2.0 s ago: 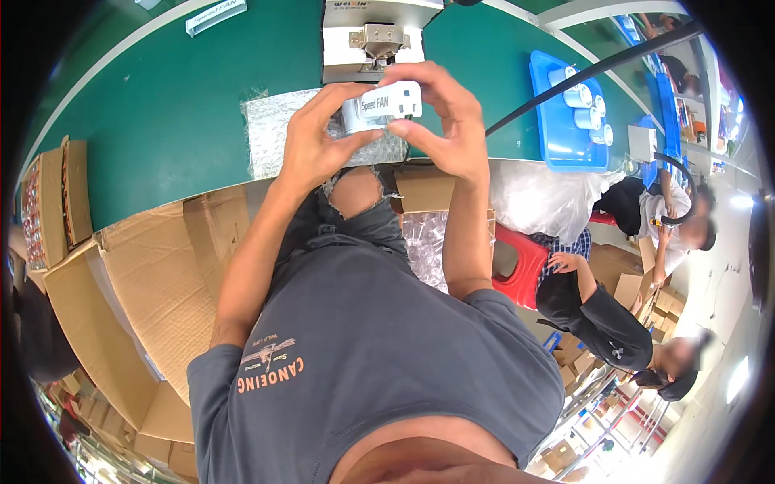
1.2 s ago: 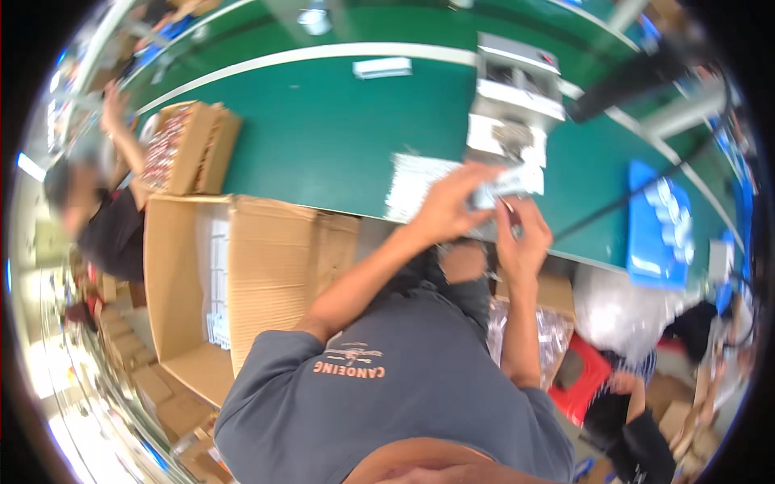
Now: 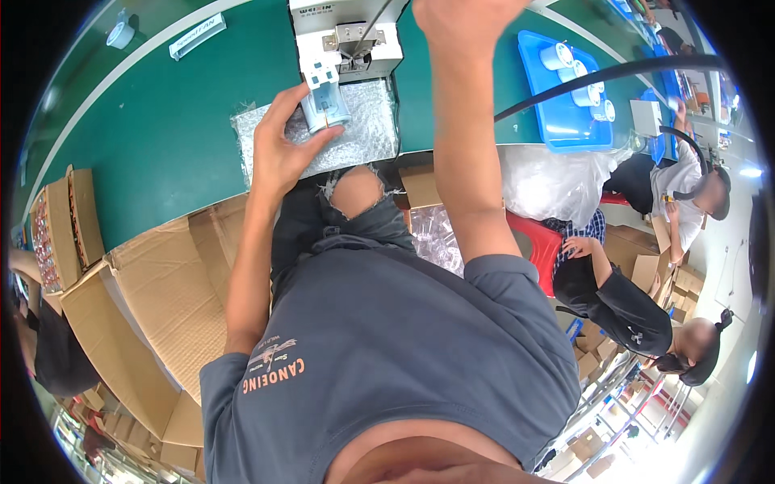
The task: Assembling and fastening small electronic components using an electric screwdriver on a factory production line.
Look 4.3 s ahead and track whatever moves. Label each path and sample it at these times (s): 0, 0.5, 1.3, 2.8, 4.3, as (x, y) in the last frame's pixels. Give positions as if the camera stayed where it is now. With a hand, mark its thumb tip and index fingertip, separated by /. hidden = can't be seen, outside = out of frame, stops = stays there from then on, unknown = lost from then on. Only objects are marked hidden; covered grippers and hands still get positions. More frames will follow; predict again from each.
black electric screwdriver: (429, 1) (415, 20) (363, 46) (361, 50) (406, 19)

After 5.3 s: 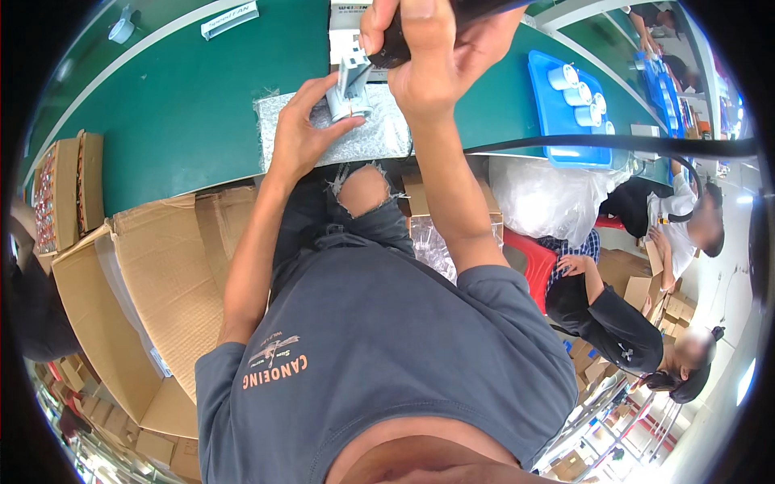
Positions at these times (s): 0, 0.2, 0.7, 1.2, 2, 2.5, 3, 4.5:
light blue handheld fan assembly: (350, 87) (343, 94) (201, 5) outside (97, 43) stops
black electric screwdriver: (406, 34) (413, 20) outside outside stops
light blue Speed FAN handle: (230, 21) (230, 21) (230, 21) (230, 21) (248, 56) (250, 72) (292, 71) (367, 79)
light blue cylindrical fan head: (604, 129) (604, 129) (604, 129) (604, 129) (413, 198) (354, 75) (329, 105) (353, 104)
left hand: (359, 122)/(340, 76) (357, 119)/(340, 72) (237, 22)/(214, 6) outside (270, 67)/(253, 44) (244, 68)/(259, 61) (313, 86)/(302, 55) (361, 124)/(352, 81)
right hand: outside outside (459, 48)/(485, 16) (445, 216)/(416, 164) (425, 231)/(416, 166) (332, 98)/(376, 45) (331, 99)/(352, 93) (377, 104)/(388, 52)

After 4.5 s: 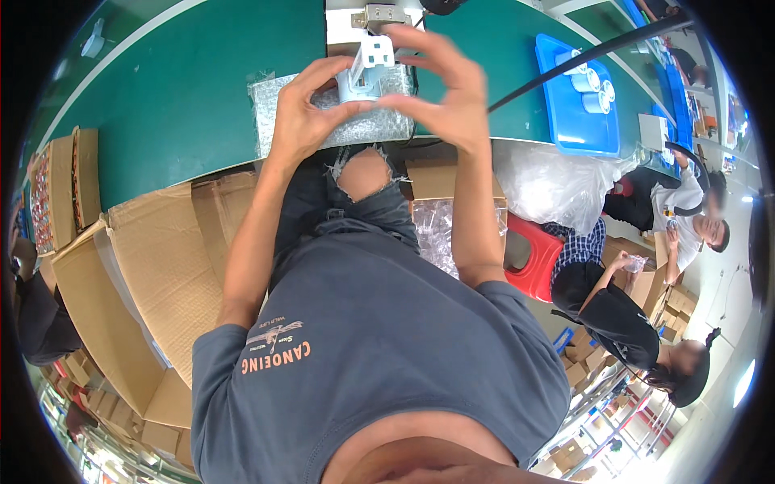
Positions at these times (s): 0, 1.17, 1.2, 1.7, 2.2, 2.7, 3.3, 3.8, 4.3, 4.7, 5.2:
black electric screwdriver: (442, 6) outside outside (417, 15) (400, 16) outside outside outside (393, 13) (369, 17) (377, 17)
light blue Speed FAN handle: (372, 60) (343, 50) (344, 49) (358, 53) (354, 53) (353, 50) (355, 52) (352, 55) stops
left hand: (365, 107)/(356, 63) (353, 102)/(339, 59) stops

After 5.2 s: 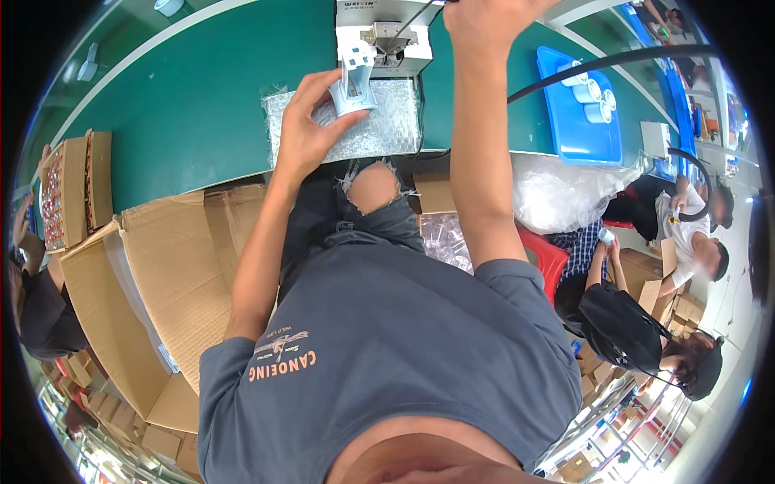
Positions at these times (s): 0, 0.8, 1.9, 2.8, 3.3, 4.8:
black electric screwdriver: (383, 34) (395, 34) (445, 4) hidden hidden hidden
light blue Speed FAN handle: (356, 68) (356, 71) (373, 73) (436, 122) (450, 124) outside
light blue cylindrical fan head: (352, 100) (353, 101) (373, 104) (395, 159) (406, 153) outside
left hand: (363, 115)/(346, 72) (360, 112)/(344, 73) (366, 113)/(349, 72) (347, 149)/(331, 104) (353, 158)/(338, 112) outside

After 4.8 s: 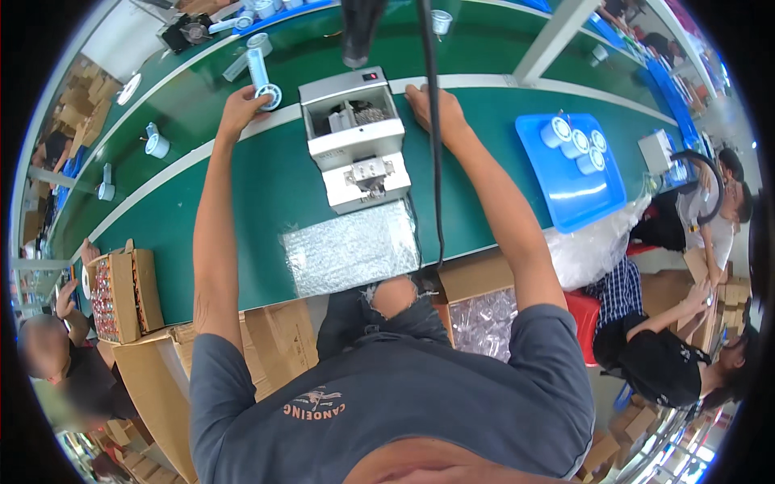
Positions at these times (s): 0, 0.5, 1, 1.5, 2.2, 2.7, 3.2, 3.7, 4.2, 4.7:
light blue cylindrical fan head: (268, 97) (241, 100) stops
light blue cylindrical fan head: (575, 144) (575, 144) (575, 144) (575, 144) (575, 144) (560, 137) (565, 162) (442, 137) (445, 143) (433, 143)
light blue cylindrical fan head: (597, 142) (597, 142) (597, 142) (597, 142) (597, 142) (573, 135) (581, 168) (463, 134) (470, 122) (458, 122)
light blue cylindrical fan head: (591, 161) (591, 161) (591, 161) (591, 161) (591, 161) (591, 161) (576, 199) (486, 183) (492, 179) (492, 179)
left hand: (271, 96)/(269, 89) (247, 87)/(231, 82) (228, 51)/(230, 37) (210, 50)/(220, 34) (249, 85)/(263, 68) (269, 229)/(273, 221) (280, 263)/(282, 257) (286, 264)/(290, 257) (194, 386)/(191, 383) (248, 398)/(235, 397)
right hand: (406, 100)/(415, 95) (386, 47)/(384, 52) (437, 307)/(444, 290) (431, 311)/(431, 306) (484, 283)/(483, 274) (561, 153)/(570, 127) (556, 167)/(576, 148) (437, 154)/(446, 120) (488, 139)/(487, 100) (547, 125)/(552, 105)

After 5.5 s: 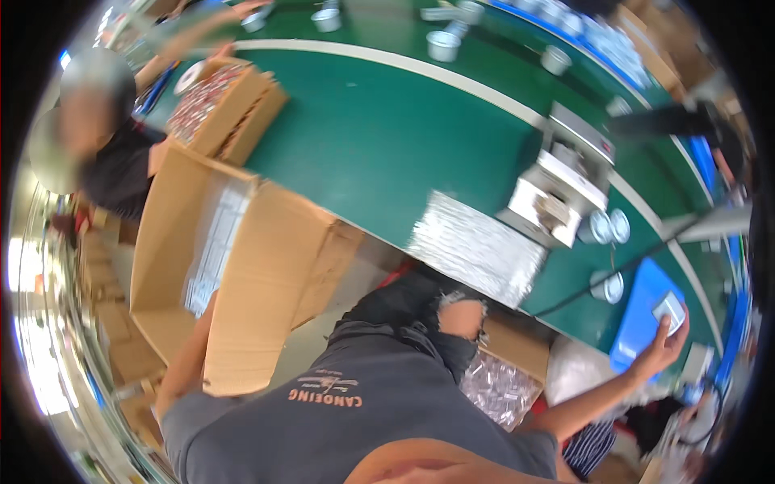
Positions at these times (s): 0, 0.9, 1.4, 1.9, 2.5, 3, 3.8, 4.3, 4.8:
light blue cylindrical fan head: (668, 313) (481, 288) (474, 279) (478, 252) (488, 259) (496, 262) (493, 257) stops
light blue Speed FAN handle: hidden (429, 204) (429, 194) (467, 182) (486, 202) (510, 232) (516, 243) stops
left hand: (207, 334)/(198, 319) (429, 222)/(443, 182) (417, 189)/(436, 175) (464, 203)/(476, 171) (476, 231)/(495, 200) (485, 252)/(501, 220) (482, 273)/(506, 234) stops
right hand: (669, 316)/(681, 306) (459, 312)/(501, 250) (454, 307)/(482, 245) (481, 260)/(480, 235) (487, 237)/(501, 232) (515, 259)/(521, 258) (497, 257)/(514, 243) stops

